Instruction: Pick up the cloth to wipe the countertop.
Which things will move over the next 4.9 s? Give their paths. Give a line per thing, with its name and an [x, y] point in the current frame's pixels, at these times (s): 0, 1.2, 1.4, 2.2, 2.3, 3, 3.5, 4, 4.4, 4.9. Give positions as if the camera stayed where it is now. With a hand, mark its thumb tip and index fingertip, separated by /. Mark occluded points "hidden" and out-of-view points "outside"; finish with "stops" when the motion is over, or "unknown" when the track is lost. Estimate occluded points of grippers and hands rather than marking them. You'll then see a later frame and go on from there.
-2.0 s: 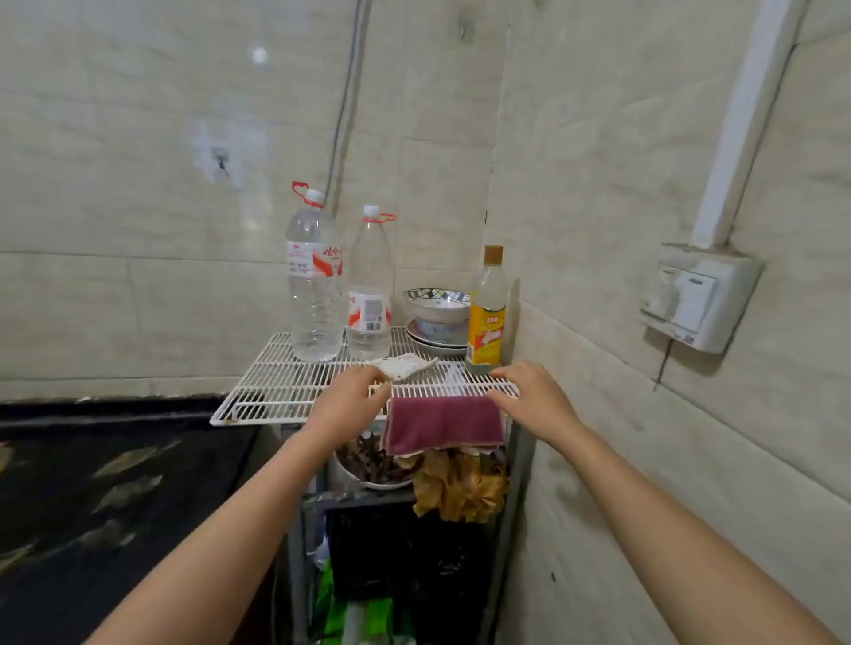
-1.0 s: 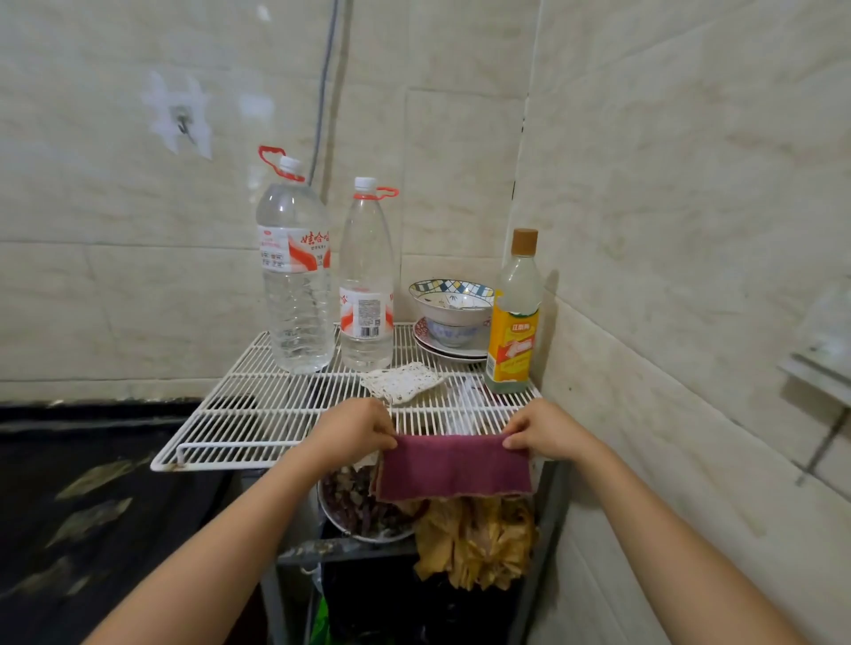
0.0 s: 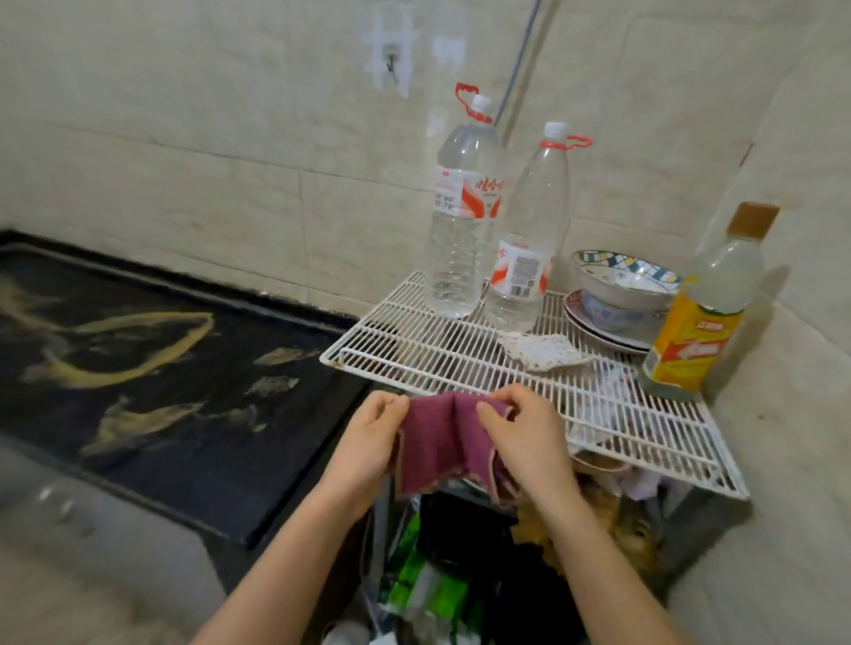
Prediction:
maroon cloth: [448, 439] [150, 553] [227, 529] [308, 409] [314, 407] [357, 349] [286, 437] [196, 527] [308, 411] [349, 354]
left hand: [407, 397]/[417, 409] outside/[34, 527] [5, 559]/[33, 558] [132, 399]/[139, 386] [163, 389]/[168, 376] [207, 392]/[210, 369] stops
right hand: [480, 396]/[483, 406] [154, 539]/[149, 525] [232, 518]/[225, 505] [283, 414]/[307, 395] [286, 408]/[313, 391] [340, 351]/[354, 341] [250, 434]/[270, 432] [159, 523]/[165, 520] [287, 408]/[299, 401] [340, 352]/[349, 348]

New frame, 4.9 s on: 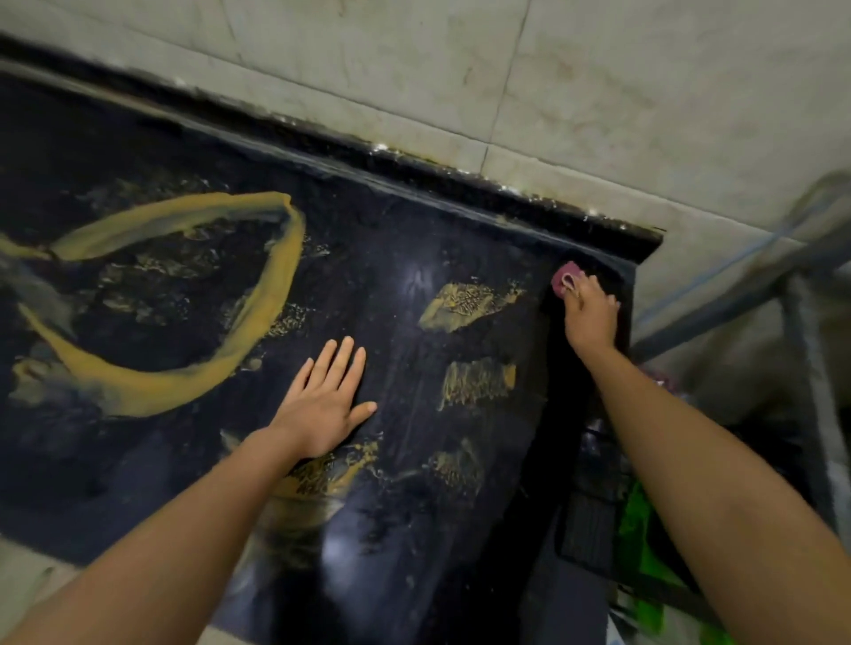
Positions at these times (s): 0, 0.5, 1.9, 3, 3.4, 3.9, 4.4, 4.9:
maroon cloth: [569, 281] [533, 288] [569, 322] [441, 417] [340, 614] [190, 596] [503, 353] [473, 234]
left hand: [375, 396]/[359, 342] [373, 395]/[356, 344] [377, 396]/[363, 345] [373, 391]/[363, 342] [207, 468]/[187, 420] [145, 481]/[137, 429] [145, 484]/[155, 436] [158, 480]/[156, 450]
right hand: [571, 288]/[575, 271] [522, 296]/[517, 276] [574, 309]/[560, 317] [431, 425]/[422, 404] outside/[307, 618] [190, 604]/[188, 564] [491, 358]/[520, 340] [460, 244]/[476, 224]

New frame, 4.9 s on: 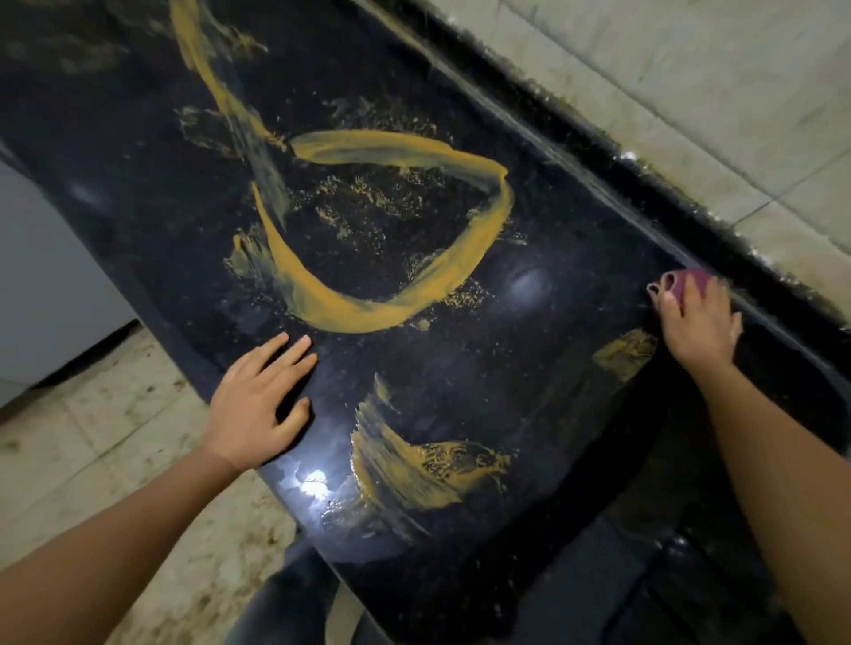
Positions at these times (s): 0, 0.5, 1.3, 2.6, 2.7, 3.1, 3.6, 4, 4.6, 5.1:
maroon cloth: [683, 287] [633, 325] [332, 623] [622, 250] [620, 257] [553, 344] [353, 554] [408, 531] [645, 281] [584, 251]
left hand: [308, 392]/[308, 360] [309, 394]/[310, 359] [314, 393]/[319, 343] [308, 393]/[310, 356] [309, 395]/[310, 356] [309, 399]/[315, 350] [314, 387]/[319, 343] [311, 390]/[317, 343] [306, 399]/[310, 365] [307, 395]/[310, 364]
right hand: [665, 292]/[688, 277] [611, 335]/[628, 310] [314, 629]/[324, 595] [616, 255]/[634, 236] [607, 265]/[625, 244] [534, 348]/[550, 321] [331, 574]/[336, 537] [414, 547]/[418, 504] [649, 280]/[657, 263] [577, 253]/[579, 233]

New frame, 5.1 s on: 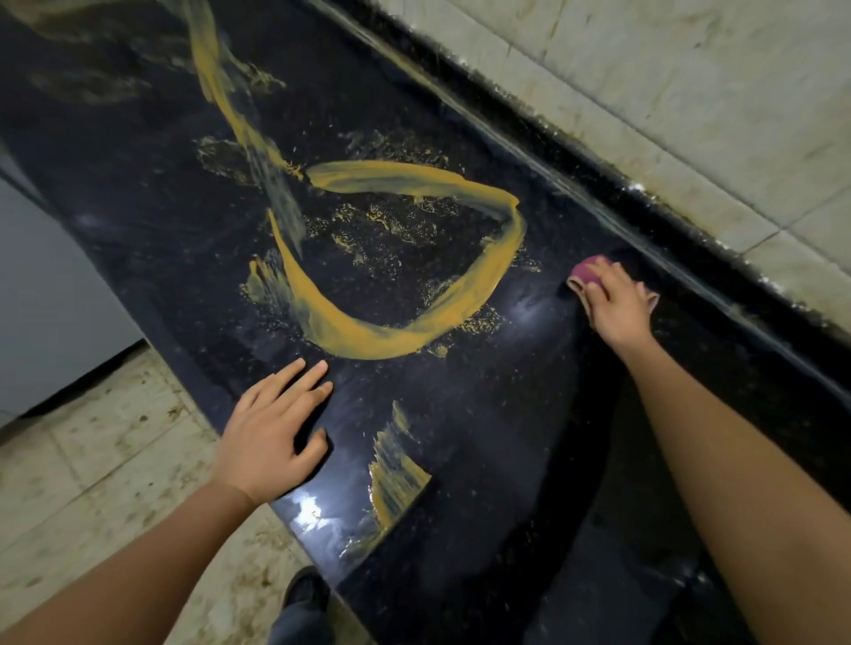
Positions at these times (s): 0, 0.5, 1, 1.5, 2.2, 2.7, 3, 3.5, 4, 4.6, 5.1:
maroon cloth: [597, 278] [444, 456] outside [559, 392] [596, 236] [521, 297] [410, 410] [224, 581] [390, 522] [603, 282] [571, 218]
left hand: [323, 424]/[324, 392] [326, 422]/[335, 371] [326, 423]/[334, 375] [282, 390]/[297, 361] [288, 380]/[291, 354] [288, 382]/[290, 357] [288, 378]/[295, 350] [290, 378]/[298, 338] [255, 358]/[275, 332] [248, 337]/[252, 310] [250, 336]/[252, 307]
right hand: [591, 280]/[592, 260] [426, 469]/[426, 435] outside/[263, 615] [579, 381]/[570, 357] [601, 233]/[604, 227] [519, 297]/[525, 274] [394, 419]/[400, 397] [226, 593]/[223, 555] [409, 505]/[408, 478] [609, 276]/[614, 269] [574, 218]/[577, 209]

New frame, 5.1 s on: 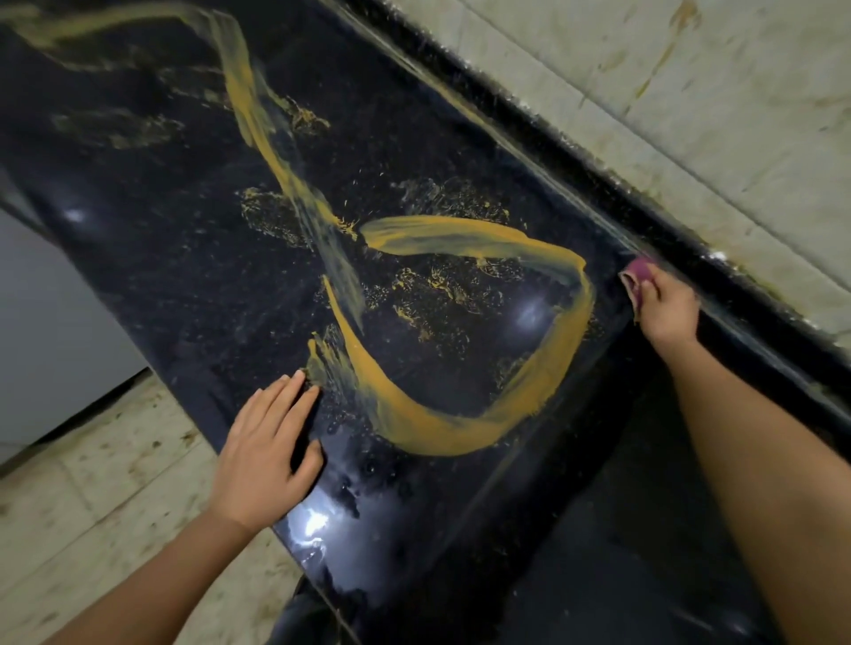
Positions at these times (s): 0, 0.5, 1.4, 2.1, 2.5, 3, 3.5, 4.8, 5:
maroon cloth: [638, 279] [538, 418] outside [691, 347] [636, 278] [569, 353] [360, 582] [607, 249] [579, 282]
left hand: [316, 433]/[310, 390] [318, 434]/[312, 395] [313, 443]/[313, 406] [315, 440]/[313, 406] [317, 435]/[311, 399] [317, 433]/[313, 399] [319, 438]/[317, 403] [282, 386]/[271, 355] [284, 385]/[272, 353]
right hand: [644, 282]/[644, 268] [535, 434]/[523, 413] [364, 638]/[340, 611] [700, 336]/[705, 321] [633, 280]/[653, 264] [564, 362]/[569, 336] [348, 612]/[340, 570] [617, 249]/[617, 239] [587, 285]/[586, 270]

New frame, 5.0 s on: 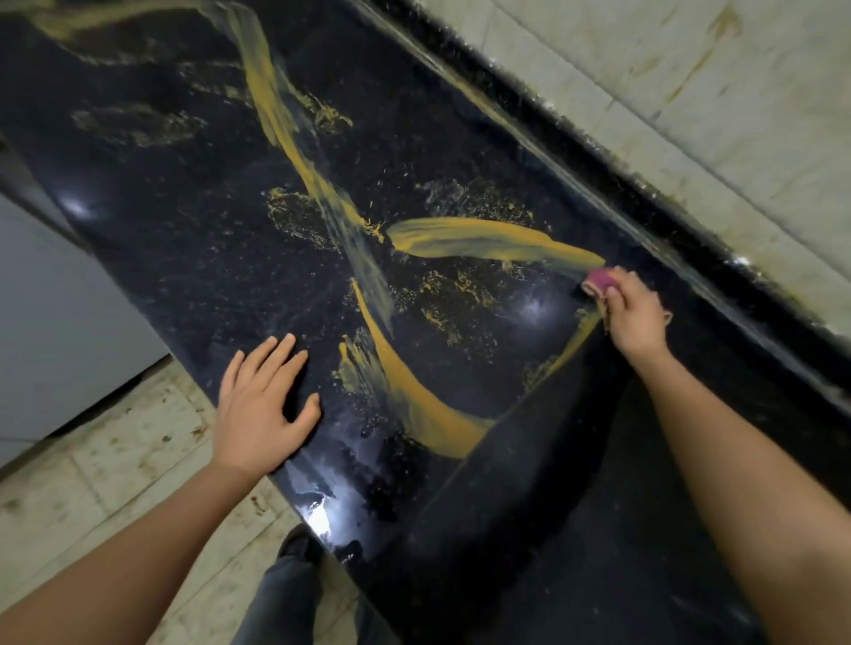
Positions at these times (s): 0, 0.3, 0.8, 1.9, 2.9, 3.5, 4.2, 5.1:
maroon cloth: [604, 285] [514, 400] [348, 587] [630, 407] [473, 457] [575, 352] [341, 551] [631, 285]
left hand: [318, 388]/[302, 355] [321, 386]/[304, 347] [316, 388]/[305, 343] [315, 394]/[303, 360] [319, 390]/[301, 351] [317, 389]/[303, 343] [318, 387]/[305, 343] [285, 350]/[279, 329]
right hand: [612, 288]/[610, 272] [512, 405]/[505, 382] [334, 599]/[327, 567] [648, 390]/[641, 376] [478, 457]/[469, 446] [582, 358]/[578, 349] [349, 545]/[344, 516] [632, 291]/[639, 272]

